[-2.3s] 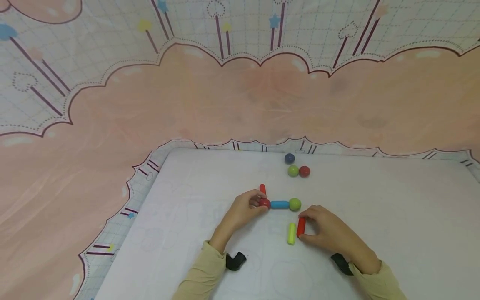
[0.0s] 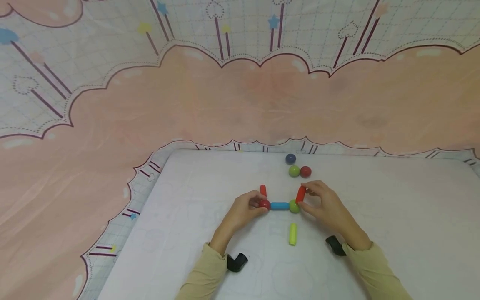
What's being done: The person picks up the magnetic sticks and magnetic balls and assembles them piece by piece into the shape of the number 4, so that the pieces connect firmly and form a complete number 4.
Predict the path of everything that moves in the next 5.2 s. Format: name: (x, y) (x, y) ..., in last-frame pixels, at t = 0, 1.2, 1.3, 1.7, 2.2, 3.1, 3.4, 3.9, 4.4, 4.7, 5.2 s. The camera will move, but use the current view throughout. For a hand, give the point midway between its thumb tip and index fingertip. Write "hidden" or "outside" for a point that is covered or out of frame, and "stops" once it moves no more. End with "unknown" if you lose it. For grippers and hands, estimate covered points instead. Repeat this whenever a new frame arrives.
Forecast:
left hand: (262, 205) (262, 205) (262, 205) (261, 204) (261, 204) (261, 204) (261, 204) (261, 204) (260, 204) (264, 211) (275, 224)

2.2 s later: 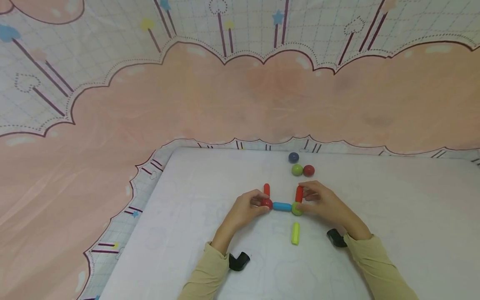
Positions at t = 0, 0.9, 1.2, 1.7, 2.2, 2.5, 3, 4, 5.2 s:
left hand: (264, 204) (264, 203) (263, 203) (263, 203) (263, 204) (267, 210) (277, 224) (291, 236) (291, 233)

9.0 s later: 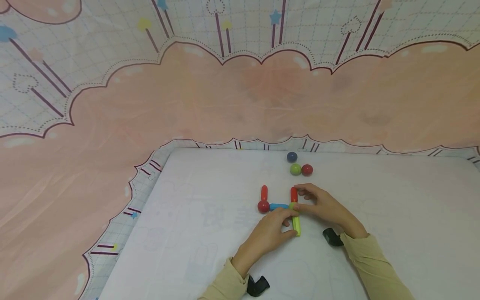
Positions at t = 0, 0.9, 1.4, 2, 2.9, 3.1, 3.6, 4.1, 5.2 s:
left hand: (292, 224) (292, 225) (280, 215) (261, 203) stops
right hand: (289, 197) (287, 197) (287, 197) (287, 197) (288, 197) (287, 197) (287, 196) (292, 186) (290, 171)

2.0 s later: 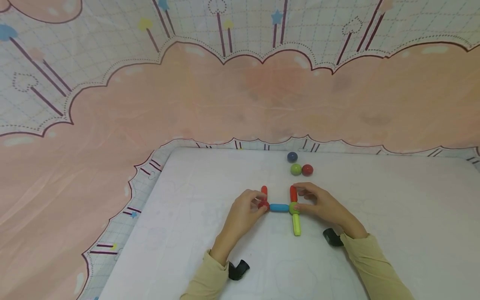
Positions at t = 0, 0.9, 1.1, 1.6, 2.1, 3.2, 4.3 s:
right hand: (287, 197) (288, 197) (287, 197) (288, 196) (292, 186) (291, 171) (290, 170)

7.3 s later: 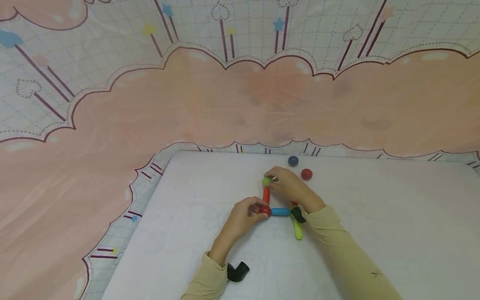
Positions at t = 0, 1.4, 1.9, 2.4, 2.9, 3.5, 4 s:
left hand: (263, 210) (263, 210) (263, 210) (262, 210) (266, 209) (281, 212) (288, 212)
right hand: (260, 181) (258, 182) (259, 181) (265, 178) (278, 176) (292, 176) (299, 177)

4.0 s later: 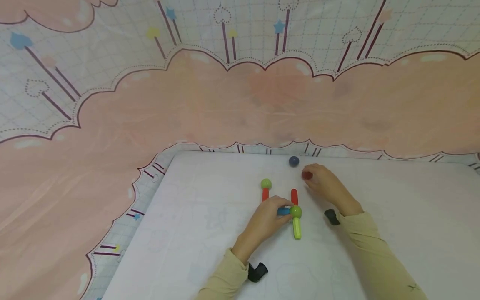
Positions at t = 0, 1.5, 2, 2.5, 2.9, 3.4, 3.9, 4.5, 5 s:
red magnetic ball: (307, 175) (303, 176) (300, 177) (296, 179) (294, 182) stops
right hand: (299, 177) (296, 176) (293, 177) (289, 178) (286, 181) (284, 183) (284, 184) (284, 178) (285, 169)

